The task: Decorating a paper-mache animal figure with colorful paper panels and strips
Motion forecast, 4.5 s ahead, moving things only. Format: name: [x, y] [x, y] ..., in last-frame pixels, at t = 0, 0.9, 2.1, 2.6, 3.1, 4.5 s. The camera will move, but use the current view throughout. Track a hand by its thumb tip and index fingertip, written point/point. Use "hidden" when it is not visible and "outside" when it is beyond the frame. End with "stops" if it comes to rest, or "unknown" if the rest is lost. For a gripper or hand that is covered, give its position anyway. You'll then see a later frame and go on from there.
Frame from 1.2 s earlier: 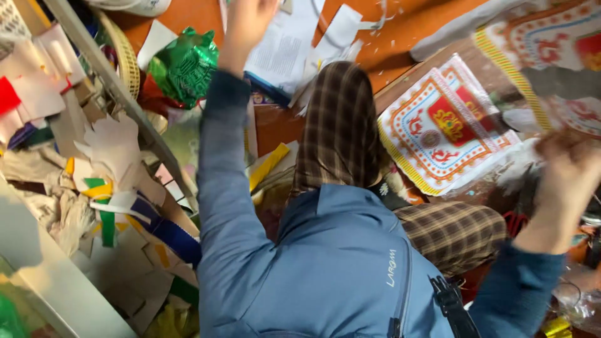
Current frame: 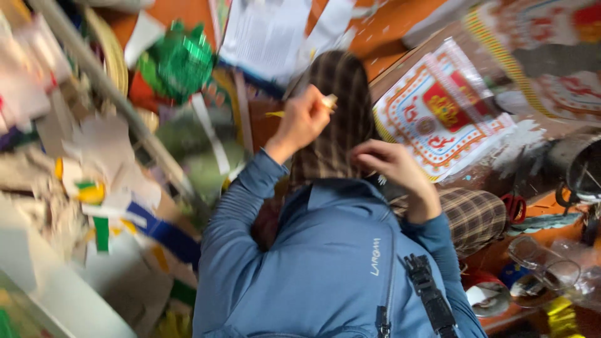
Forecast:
yellow paper strip with cut pattern and pale back: [329, 101] [424, 160] [427, 149] [446, 170] [443, 169] [445, 180]
narrow yellow paper strip: hidden hidden hidden [268, 63] [239, 103] [277, 157]
left hand: [326, 108]/[321, 108] [434, 152]/[447, 119] [419, 113]/[415, 111] [194, 21]/[203, 24] [273, 128]/[268, 119] [409, 191]/[410, 186]
right hand: [362, 155]/[358, 150] [457, 133]/[468, 119] [444, 128]/[453, 124] [451, 168]/[456, 161] [454, 153]/[475, 148] [484, 170]/[492, 167]

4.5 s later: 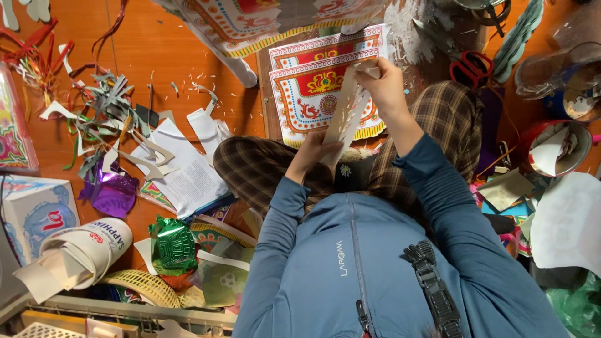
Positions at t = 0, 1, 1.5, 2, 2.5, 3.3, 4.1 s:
yellow paper strip with cut pattern and pale back: [347, 111] [305, 107] [310, 107] [314, 108] [308, 108] [317, 103] [317, 106]
thin dark glue stick: [493, 15] [456, 10] [454, 12] [343, 104] [297, 86] [340, 143] [331, 128]
left hand: [340, 145]/[340, 139] [311, 130]/[312, 124] [319, 137]/[316, 126] [322, 134]/[315, 123] [325, 134]/[317, 127] [322, 133]/[320, 129] [317, 125]/[320, 129]
right hand: [355, 76]/[357, 67] [443, 52]/[449, 33] [460, 40]/[449, 35] [360, 112]/[354, 100] [330, 93]/[318, 90] [370, 156]/[360, 150] [363, 145]/[354, 137]

